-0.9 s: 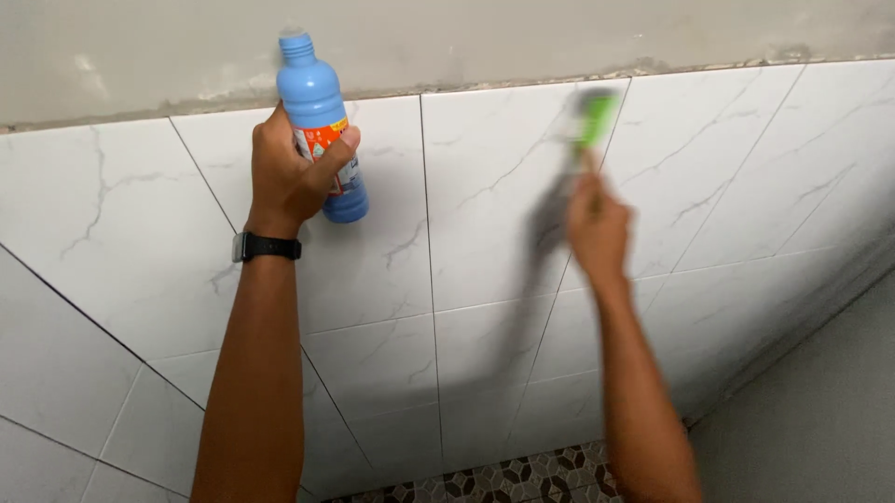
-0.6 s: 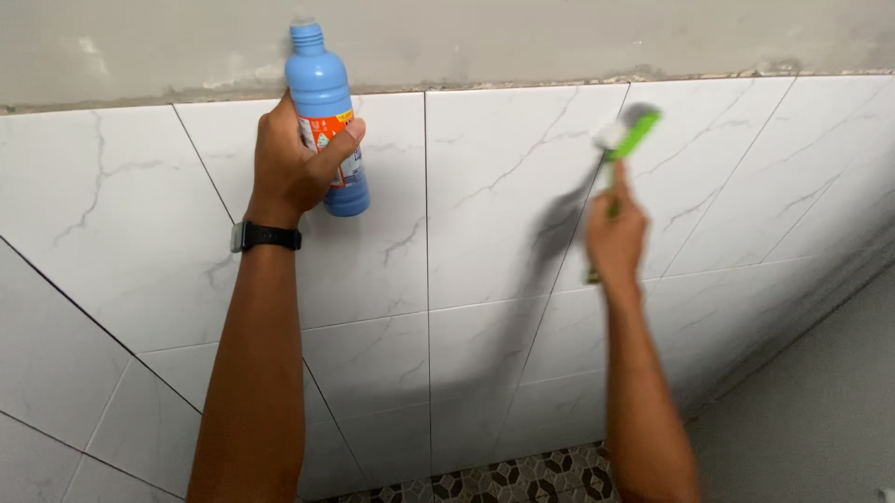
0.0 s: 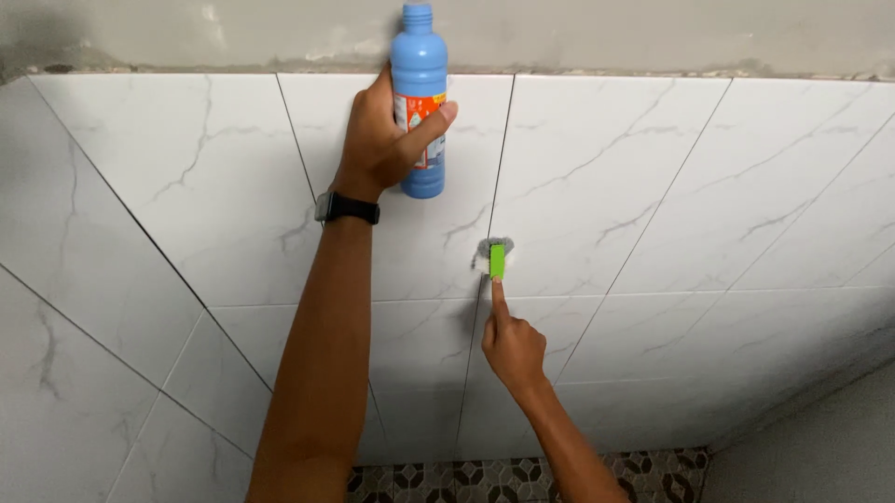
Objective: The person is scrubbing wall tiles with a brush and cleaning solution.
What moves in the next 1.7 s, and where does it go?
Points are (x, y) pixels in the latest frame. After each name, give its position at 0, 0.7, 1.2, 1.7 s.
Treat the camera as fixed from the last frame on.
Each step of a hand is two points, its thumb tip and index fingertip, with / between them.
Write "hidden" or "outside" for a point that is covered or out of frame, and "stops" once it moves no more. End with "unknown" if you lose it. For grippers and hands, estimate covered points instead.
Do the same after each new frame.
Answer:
green scrub brush: (496, 281) (496, 291) (518, 224) (600, 115)
right hand: (497, 312)/(503, 270) (494, 315)/(503, 280) (510, 262)/(525, 222) (584, 159)/(595, 115)

